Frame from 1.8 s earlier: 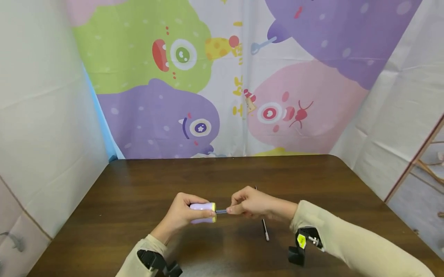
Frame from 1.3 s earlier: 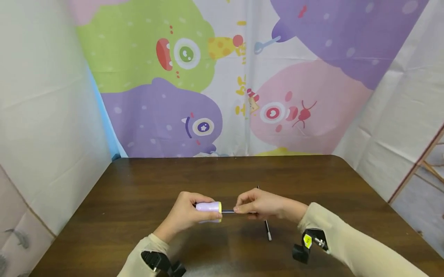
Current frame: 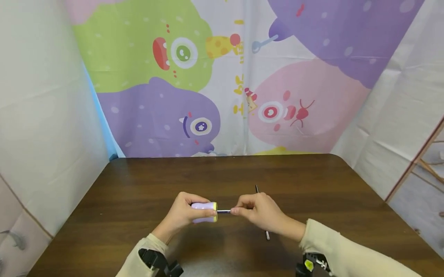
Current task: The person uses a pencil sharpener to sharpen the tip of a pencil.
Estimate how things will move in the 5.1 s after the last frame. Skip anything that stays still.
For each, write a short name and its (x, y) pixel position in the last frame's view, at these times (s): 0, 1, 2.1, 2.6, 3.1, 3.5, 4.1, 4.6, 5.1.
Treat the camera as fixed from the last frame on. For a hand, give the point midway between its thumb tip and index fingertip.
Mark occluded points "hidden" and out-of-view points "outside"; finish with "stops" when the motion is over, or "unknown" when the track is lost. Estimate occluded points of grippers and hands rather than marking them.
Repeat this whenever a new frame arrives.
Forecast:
black pencil with eraser: (237, 211) (236, 207) (237, 209) (238, 211) (238, 208) (239, 211) (239, 212) (241, 212) (248, 209)
right hand: (231, 209) (230, 207) (230, 210) (237, 209) (232, 207) (235, 210) (237, 210) (240, 210) (248, 208)

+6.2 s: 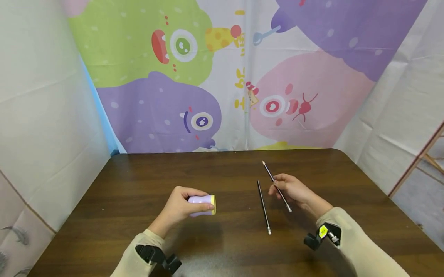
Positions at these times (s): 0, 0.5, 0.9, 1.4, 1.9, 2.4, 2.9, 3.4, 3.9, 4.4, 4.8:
black pencil with eraser: (276, 185) (280, 195) (278, 200) stops
black pencil with eraser: (264, 206) (264, 206) (264, 206) (264, 206) (264, 206) (264, 206) (264, 206) (264, 206) (260, 200) (250, 191) (247, 198)
right hand: (268, 180) (273, 189) (271, 194) (271, 194) (271, 193) (266, 188) (258, 202) (259, 204) (255, 198) (250, 191) (249, 195)

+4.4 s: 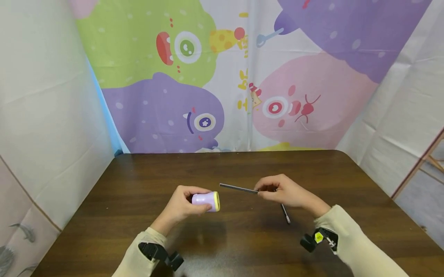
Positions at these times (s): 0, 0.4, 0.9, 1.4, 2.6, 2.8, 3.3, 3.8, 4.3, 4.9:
black pencil with eraser: (253, 192) (250, 198) (245, 199) (246, 200) (244, 203) (246, 203) (245, 204) (246, 206) (240, 201) (244, 205)
right hand: (253, 192) (251, 196) (254, 195) (255, 193) (249, 201) (252, 201) (250, 202) (256, 197) (242, 199) (247, 202)

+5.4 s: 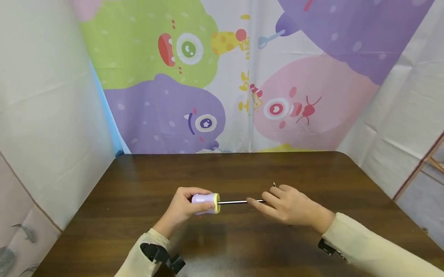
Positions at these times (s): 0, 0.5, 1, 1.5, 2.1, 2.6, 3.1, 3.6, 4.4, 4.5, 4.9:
black pencil with eraser: (244, 202) (245, 201) (247, 209) (248, 209) (246, 201) (244, 203) (246, 207) (246, 203) (247, 204) (246, 205) (249, 210)
right hand: (251, 196) (245, 195) (245, 207) (250, 205) (254, 194) (246, 199) (252, 206) (251, 203) (251, 201) (251, 204) (256, 209)

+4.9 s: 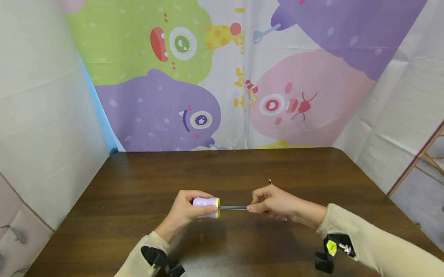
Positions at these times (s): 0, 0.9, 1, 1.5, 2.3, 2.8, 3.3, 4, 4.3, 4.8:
black pencil with eraser: (243, 208) (241, 201) (242, 202) (239, 203) (242, 210) (239, 200) (238, 201) (241, 209) (239, 204) (241, 202)
right hand: (251, 207) (251, 191) (250, 192) (239, 201) (247, 210) (249, 194) (244, 197) (248, 207) (244, 200) (249, 192)

